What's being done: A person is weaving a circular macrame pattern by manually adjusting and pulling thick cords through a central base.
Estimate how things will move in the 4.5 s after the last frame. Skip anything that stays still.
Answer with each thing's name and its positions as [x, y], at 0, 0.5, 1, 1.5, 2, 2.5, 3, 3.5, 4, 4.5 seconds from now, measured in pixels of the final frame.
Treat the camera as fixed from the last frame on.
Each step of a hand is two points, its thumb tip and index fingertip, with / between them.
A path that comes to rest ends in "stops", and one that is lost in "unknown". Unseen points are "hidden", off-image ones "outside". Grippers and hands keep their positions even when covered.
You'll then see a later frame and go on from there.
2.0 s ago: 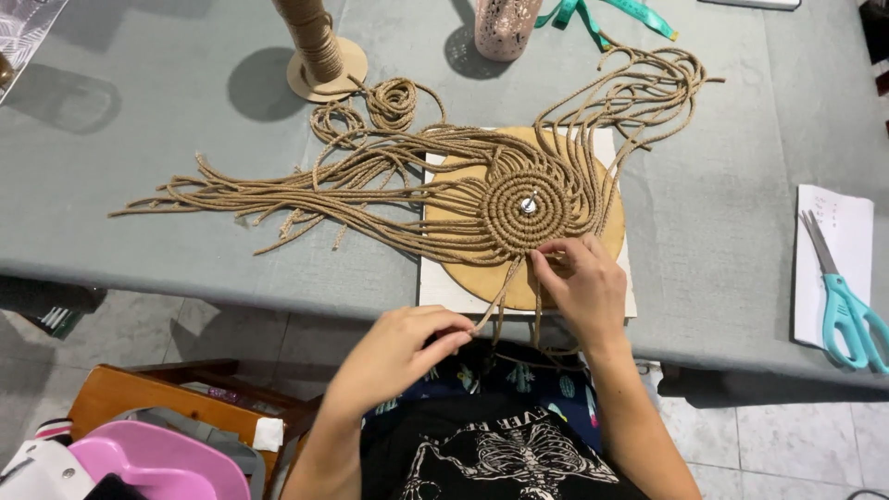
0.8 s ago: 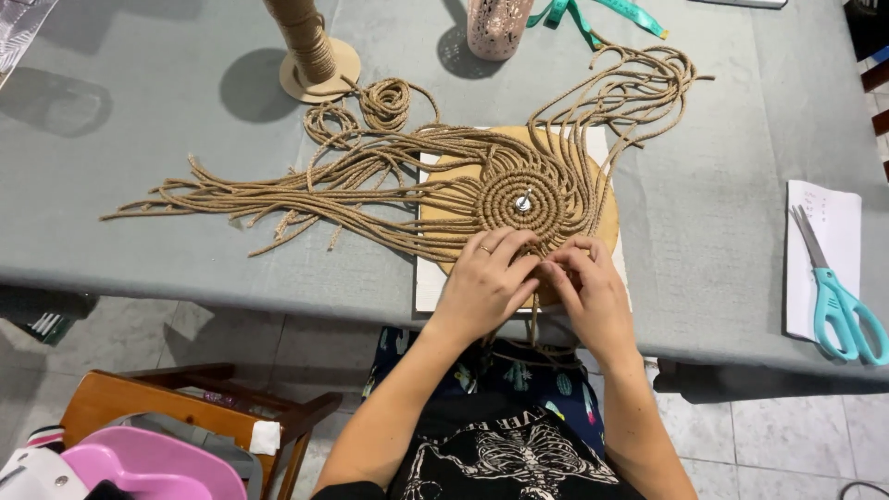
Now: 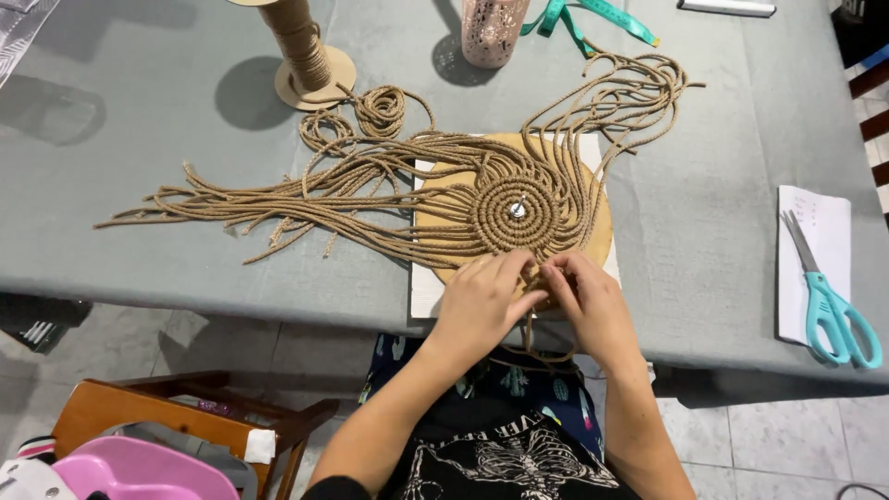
left hand: [542, 296]/[532, 260] [497, 271]/[497, 257] [516, 282]/[506, 279] [517, 301]/[506, 301] [546, 323]/[526, 255] [507, 343]/[464, 263] [512, 313]/[518, 263] [535, 299]/[500, 292] [527, 280]/[544, 242] [520, 280]/[542, 246]
right hand: [542, 266]/[540, 270] [546, 272]/[546, 256] [533, 257]/[538, 249] [532, 264]/[525, 256] [548, 268]/[554, 233] [514, 257]/[535, 223] [529, 343]/[535, 319] [543, 273]/[545, 255] [571, 271]/[584, 275] [610, 452]/[591, 426]

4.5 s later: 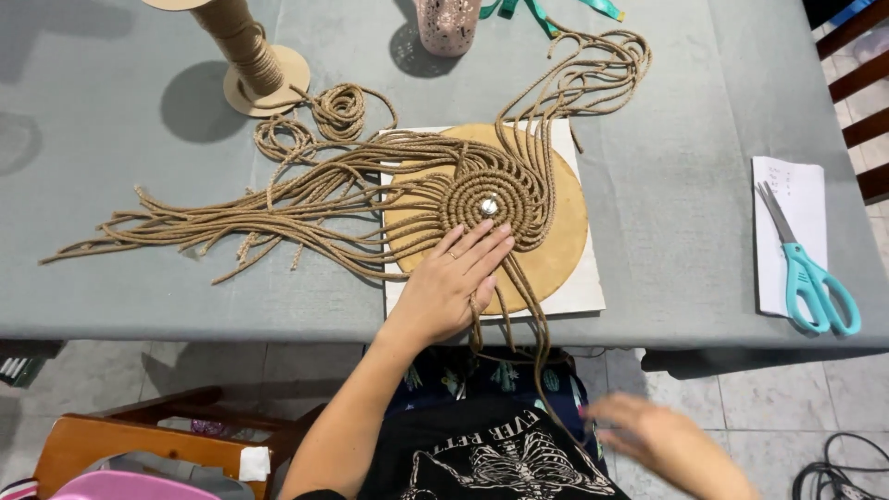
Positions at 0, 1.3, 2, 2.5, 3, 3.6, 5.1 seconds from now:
left hand: [494, 279]/[514, 241] [492, 278]/[512, 240] [492, 275]/[512, 235] [493, 279]/[515, 240] [551, 362]/[535, 344] [489, 252]/[471, 225] [510, 273]/[523, 176]
right hand: [600, 440]/[579, 415] [611, 328]/[640, 333] [541, 249]/[544, 230] [688, 389]/[687, 389] [543, 318]/[507, 303] [515, 254]/[519, 245] [500, 250]/[518, 193]

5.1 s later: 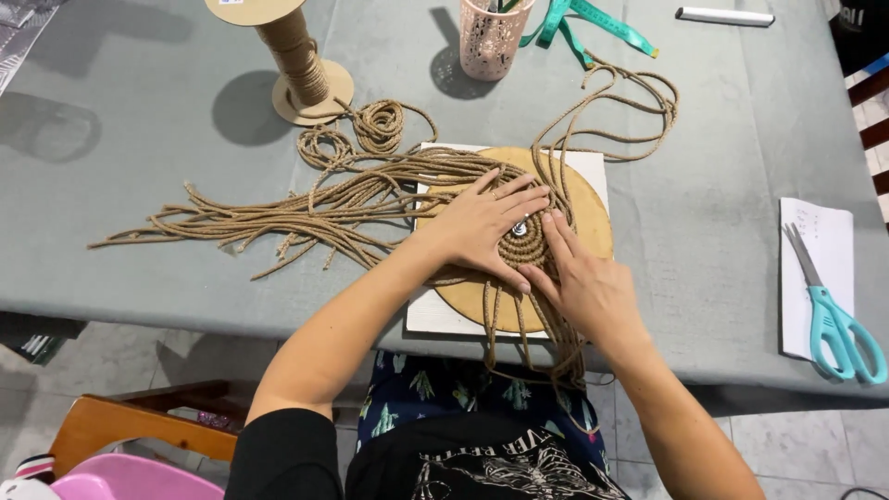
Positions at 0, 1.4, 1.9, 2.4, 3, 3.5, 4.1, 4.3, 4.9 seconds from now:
left hand: [533, 296]/[551, 202] [486, 307]/[458, 253] [532, 316]/[481, 254] [524, 275]/[471, 214] [513, 283]/[486, 209] [525, 278]/[505, 207] [524, 291]/[494, 207] [519, 298]/[480, 219] [514, 378]/[499, 319]
right hand: [524, 273]/[545, 219] [524, 308]/[539, 288] [526, 259]/[542, 216] [522, 259]/[541, 215] [521, 261]/[538, 215] [522, 263]/[539, 215] [525, 260]/[542, 215] [526, 254]/[548, 215] [526, 322]/[538, 321]

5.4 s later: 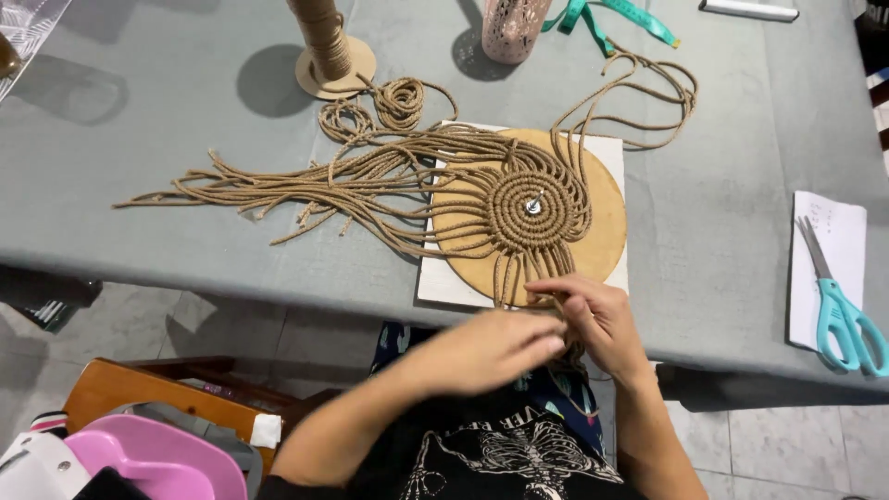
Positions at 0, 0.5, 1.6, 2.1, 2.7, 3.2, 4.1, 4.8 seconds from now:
left hand: [562, 344]/[566, 344] [547, 288]/[542, 242] [539, 267]/[542, 251] [400, 426]/[392, 414] [484, 258]/[477, 250] [516, 248]/[523, 250] [487, 317]/[484, 313] [539, 260]/[539, 247]
right hand: [570, 293]/[531, 286] [566, 260]/[567, 243] [549, 279]/[547, 273] [558, 274]/[555, 276] [562, 280]/[568, 271] [551, 259]/[547, 251] [531, 250]/[541, 249] [550, 255]/[554, 246]

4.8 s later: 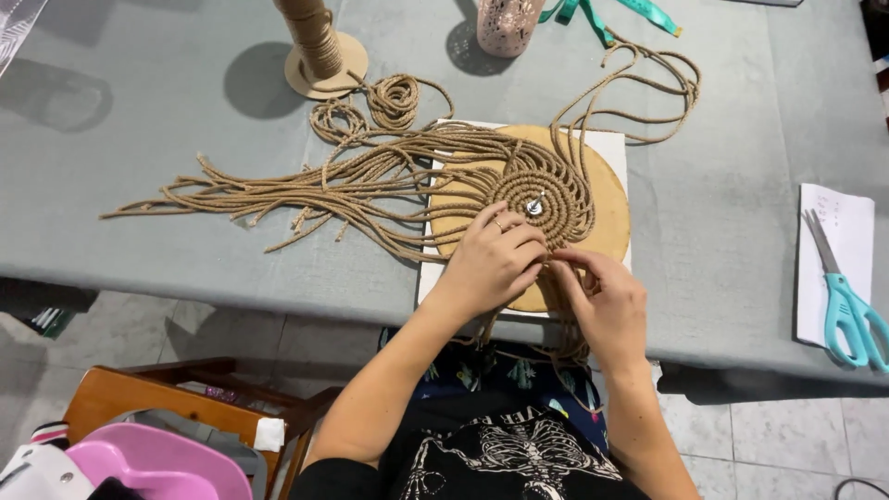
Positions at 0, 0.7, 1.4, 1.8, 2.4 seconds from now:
left hand: [540, 265]/[539, 251] [504, 391]/[496, 386] [505, 261]/[504, 251] [524, 269]/[517, 262] [512, 260]/[512, 248]
right hand: [552, 261]/[555, 252] [554, 265]/[553, 272] [563, 252]/[550, 246] [542, 263]/[543, 252] [541, 260]/[549, 255]

